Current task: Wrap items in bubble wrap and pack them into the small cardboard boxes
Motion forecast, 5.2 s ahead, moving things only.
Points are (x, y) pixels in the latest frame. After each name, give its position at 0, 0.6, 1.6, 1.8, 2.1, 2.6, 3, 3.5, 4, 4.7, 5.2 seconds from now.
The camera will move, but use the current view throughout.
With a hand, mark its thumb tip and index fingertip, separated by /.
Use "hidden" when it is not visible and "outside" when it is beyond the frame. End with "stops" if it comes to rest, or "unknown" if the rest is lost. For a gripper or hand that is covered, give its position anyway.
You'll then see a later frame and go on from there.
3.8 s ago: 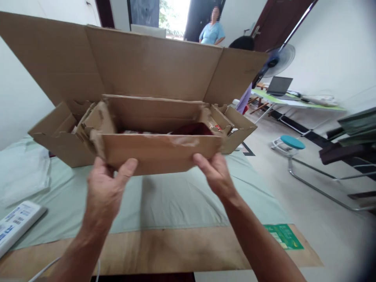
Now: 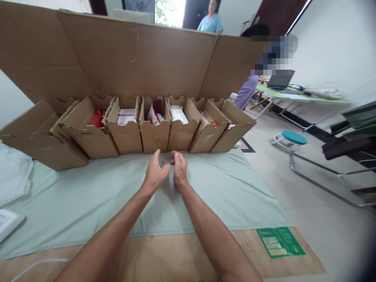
cardboard box with white-and-purple packs: (126, 127) (120, 126) (164, 189) (161, 181) (153, 151) (151, 147) stops
bubble wrap sheet: (14, 175) (14, 175) (14, 175) (14, 175) (14, 175) (14, 175) (14, 175) (10, 175) (45, 174) (153, 197) (155, 194)
left hand: (168, 167)/(162, 151) (138, 227)/(143, 212) (126, 221)/(121, 208) (123, 205)/(122, 198) (129, 175)/(114, 161) (126, 218)/(127, 198) (130, 222)/(130, 201) (131, 217)/(132, 192) (115, 219)/(108, 197) (125, 201)/(120, 188) (123, 197)/(119, 189)
right hand: (176, 152)/(171, 152) (128, 134)/(127, 118) (212, 214)/(204, 189) (184, 205)/(186, 199) (174, 172)/(177, 165) (176, 184)/(176, 184) (66, 194)/(54, 199) (9, 174)/(14, 173) (78, 187)/(73, 173) (182, 191)/(181, 181) (187, 186)/(184, 187)

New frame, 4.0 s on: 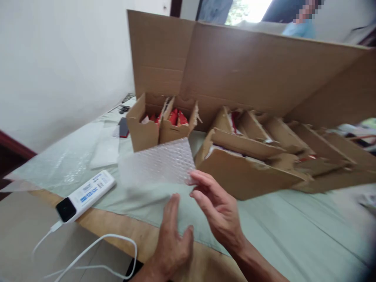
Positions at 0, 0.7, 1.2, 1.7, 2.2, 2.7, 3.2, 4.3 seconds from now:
bubble wrap sheet: (157, 164) (223, 219) (226, 217) (221, 214) (226, 218) (228, 262) (224, 256) (225, 240)
left hand: (187, 226)/(179, 199) (198, 211)/(186, 193) (196, 207)/(187, 194) (193, 209)/(189, 192) (198, 218)/(197, 221) (193, 247)/(191, 221) (188, 224)/(189, 209) (220, 236)/(212, 207)
right hand: (195, 191)/(191, 176) (266, 230)/(257, 215) (273, 228)/(262, 224) (265, 228)/(255, 221) (270, 237)/(268, 210) outside (257, 234)/(247, 223) (243, 235)/(244, 212)

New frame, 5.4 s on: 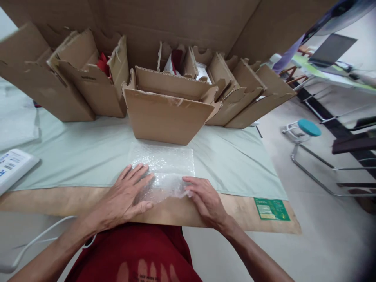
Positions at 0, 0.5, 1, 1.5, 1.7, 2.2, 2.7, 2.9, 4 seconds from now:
bubble wrap sheet: (163, 172) (166, 167) (162, 167) (165, 168) (167, 170) (173, 170) (177, 84) (172, 93) (175, 94)
left hand: (150, 202)/(154, 176) (138, 171)/(140, 168) (132, 163)/(127, 160) (137, 164)/(130, 154) (138, 171)/(136, 171) (135, 160)/(147, 162) (140, 78)/(142, 90) (140, 85)/(133, 94) (145, 83)/(145, 87)
right hand: (191, 190)/(183, 190) (194, 174)/(195, 159) (191, 161)/(195, 155) (196, 165)/(198, 157) (196, 174)/(193, 162) (208, 174)/(197, 174) (211, 91)/(200, 89) (207, 103)/(195, 104) (215, 91)/(207, 94)

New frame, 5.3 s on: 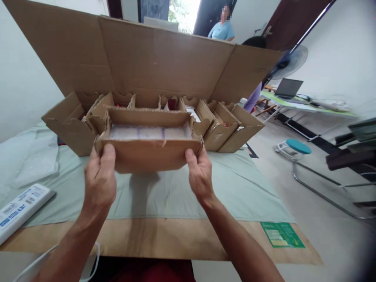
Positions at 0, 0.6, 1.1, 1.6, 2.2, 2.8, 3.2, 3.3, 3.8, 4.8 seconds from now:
cardboard box with white-and-purple packs: (150, 143) (152, 135) (130, 161) (137, 150) (146, 124) (144, 114) stops
bubble wrap sheet: (150, 133) (150, 127) (131, 160) (137, 150) (147, 115) (147, 108) stops
cardboard box with red snack packets: (110, 107) (110, 107) (110, 107) (110, 107) (110, 107) (110, 107) (107, 118) (106, 118) (136, 170) (177, 144)
left hand: (113, 142)/(115, 130) (113, 147)/(110, 129) (158, 227)/(115, 186) (157, 208)/(136, 184) (159, 153)/(142, 135) (155, 212)/(160, 198) (144, 209)/(143, 192) (138, 209)/(133, 190) (118, 222)/(99, 202) (146, 164)/(149, 154)
right hand: (191, 148)/(191, 132) (192, 143)/(192, 128) (162, 127)/(156, 124) (159, 141)/(156, 129) (169, 148)/(164, 146) (157, 151)/(155, 150) (119, 122)/(115, 121) (118, 123)/(114, 125) (184, 170)/(177, 165) (194, 163)/(192, 157)

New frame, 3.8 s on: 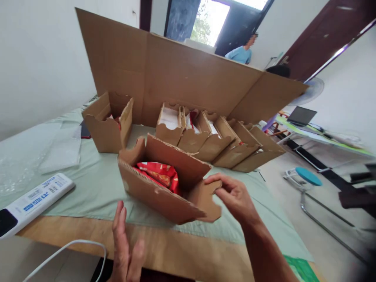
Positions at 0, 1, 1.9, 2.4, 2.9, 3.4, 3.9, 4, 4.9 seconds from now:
cardboard box with red snack packets: (166, 180) (198, 158) stops
bubble wrap sheet: (62, 153) (62, 153) (62, 153) (62, 149) (177, 200) (184, 206) stops
left hand: (138, 231)/(122, 206) (163, 173)/(166, 162) (153, 216)/(155, 197) (148, 216)/(153, 196) (139, 217)/(144, 197) (158, 209)/(157, 194) (139, 200)/(138, 185) (141, 199)/(139, 183) (159, 204)/(163, 196)
right hand: (210, 187)/(203, 181) (210, 179)/(208, 172) (133, 185)/(126, 187) (80, 168)/(66, 163) (212, 207)/(207, 203) (204, 213)/(203, 212) (230, 220)/(232, 216) (234, 219)/(238, 209) (213, 202)/(207, 200)

